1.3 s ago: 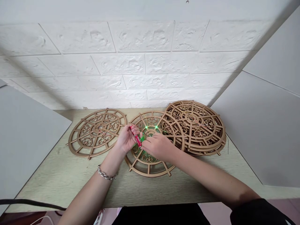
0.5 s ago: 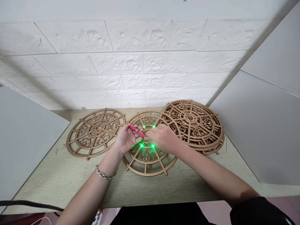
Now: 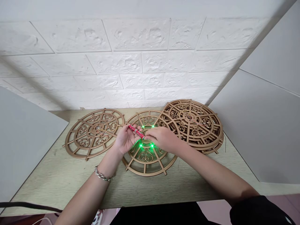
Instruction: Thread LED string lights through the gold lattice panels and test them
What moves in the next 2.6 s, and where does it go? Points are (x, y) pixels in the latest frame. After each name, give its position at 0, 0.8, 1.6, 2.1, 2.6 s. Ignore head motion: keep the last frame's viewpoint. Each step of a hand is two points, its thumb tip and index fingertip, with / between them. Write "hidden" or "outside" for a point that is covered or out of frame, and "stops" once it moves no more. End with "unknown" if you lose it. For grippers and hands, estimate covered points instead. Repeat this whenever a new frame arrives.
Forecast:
red batteries: (136, 131) (135, 131) (134, 130) (120, 124) (119, 127)
left hand: (131, 125)/(134, 126) (130, 125)/(133, 126) (126, 123)/(132, 125) (127, 123)/(128, 122) (121, 126)/(120, 129)

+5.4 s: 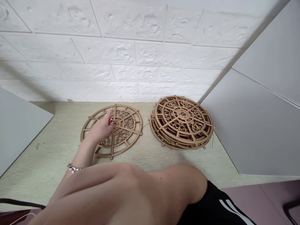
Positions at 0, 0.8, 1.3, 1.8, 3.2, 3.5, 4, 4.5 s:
red batteries: (111, 121) (113, 125) (107, 119) (104, 117) (116, 124) (107, 120) (113, 126) (111, 125)
gold lattice panel with blue LEDs: (112, 129) (113, 127) (112, 128) (121, 131) (118, 133) stops
left hand: (113, 123)/(113, 109) (116, 129)/(120, 122) (117, 117)/(115, 122) (116, 113)/(117, 116) (129, 123)/(128, 126) (121, 117)/(120, 119) (115, 111)/(118, 123) (110, 110)/(115, 122)

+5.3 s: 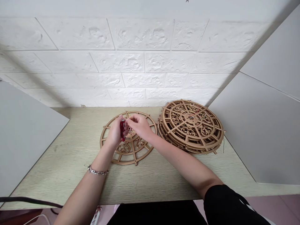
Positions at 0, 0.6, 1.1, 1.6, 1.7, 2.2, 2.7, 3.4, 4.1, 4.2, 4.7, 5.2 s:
red batteries: (122, 129) (122, 130) (122, 129) (118, 130) (117, 130) (113, 128) (115, 131) stops
left hand: (123, 116)/(125, 124) (121, 116)/(125, 124) (124, 119)/(125, 126) (122, 118)/(121, 124) (120, 117)/(118, 123) (113, 117)/(108, 122) (113, 117)/(108, 122) (113, 117)/(110, 122) (112, 119)/(109, 123) (112, 119)/(108, 123) (112, 119)/(109, 123) (108, 117)/(108, 122)
right hand: (126, 121)/(127, 124) (127, 121)/(127, 124) (127, 123)/(127, 124) (131, 115)/(128, 116) (133, 114)/(129, 113) (118, 139)/(122, 140) (118, 141)/(127, 141) (120, 140)/(124, 138) (120, 138)/(125, 137) (121, 138)/(125, 137) (120, 139)/(124, 137) (123, 136)/(125, 136)

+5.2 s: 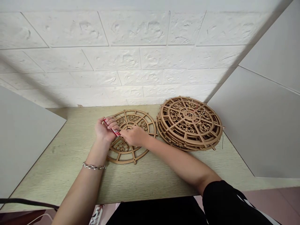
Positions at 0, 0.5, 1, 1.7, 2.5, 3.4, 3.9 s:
red batteries: (114, 130) (128, 130) (133, 133) (129, 130) (96, 135) (158, 110) (157, 110)
gold lattice panel with blue LEDs: (129, 134) (129, 134) (129, 134) (125, 131) (141, 133) (194, 118) (190, 117)
left hand: (105, 116)/(105, 122) (136, 132)/(134, 132) (138, 137)/(136, 137) (137, 131)/(135, 132) (93, 112)/(98, 116) (164, 114)/(160, 116) (161, 114)/(158, 116)
right hand: (121, 135)/(123, 135) (161, 84)/(151, 83) (148, 153)/(148, 152) (141, 153)/(144, 148) (171, 121)/(176, 121) (222, 116)/(223, 110) (216, 115)/(217, 112)

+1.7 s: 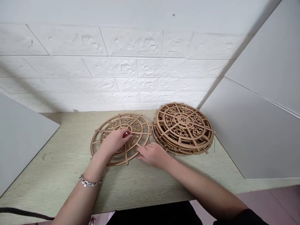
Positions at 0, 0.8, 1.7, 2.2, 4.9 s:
red batteries: (126, 134) (92, 140) (154, 115) (153, 115) hidden
gold lattice panel with blue LEDs: (121, 136) (137, 137) (188, 122) (185, 122) (92, 126)
stack of gold lattice panels: (183, 131) (183, 131) (183, 131) (185, 129) (92, 134)
left hand: (133, 136)/(131, 136) (90, 116)/(95, 121) (159, 119)/(155, 121) (156, 119)/(154, 121) unknown
right hand: (136, 158)/(140, 152) (166, 126)/(170, 126) (213, 121)/(214, 115) (208, 120)/(209, 117) (120, 115)/(120, 116)

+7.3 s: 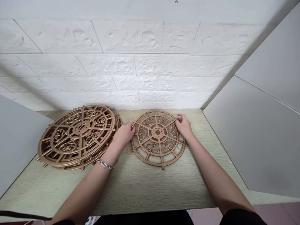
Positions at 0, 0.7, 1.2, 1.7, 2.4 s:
red batteries: (132, 128) (134, 128) hidden hidden (142, 132)
left hand: (134, 127)/(132, 130) (137, 128)/(134, 131) (137, 129)/(133, 131) (132, 124)/(134, 129) (152, 132)/(152, 130)
right hand: (177, 120)/(176, 115) (179, 122)/(176, 119) (178, 122)/(177, 116) (157, 129)/(158, 130) (154, 131)/(151, 133)

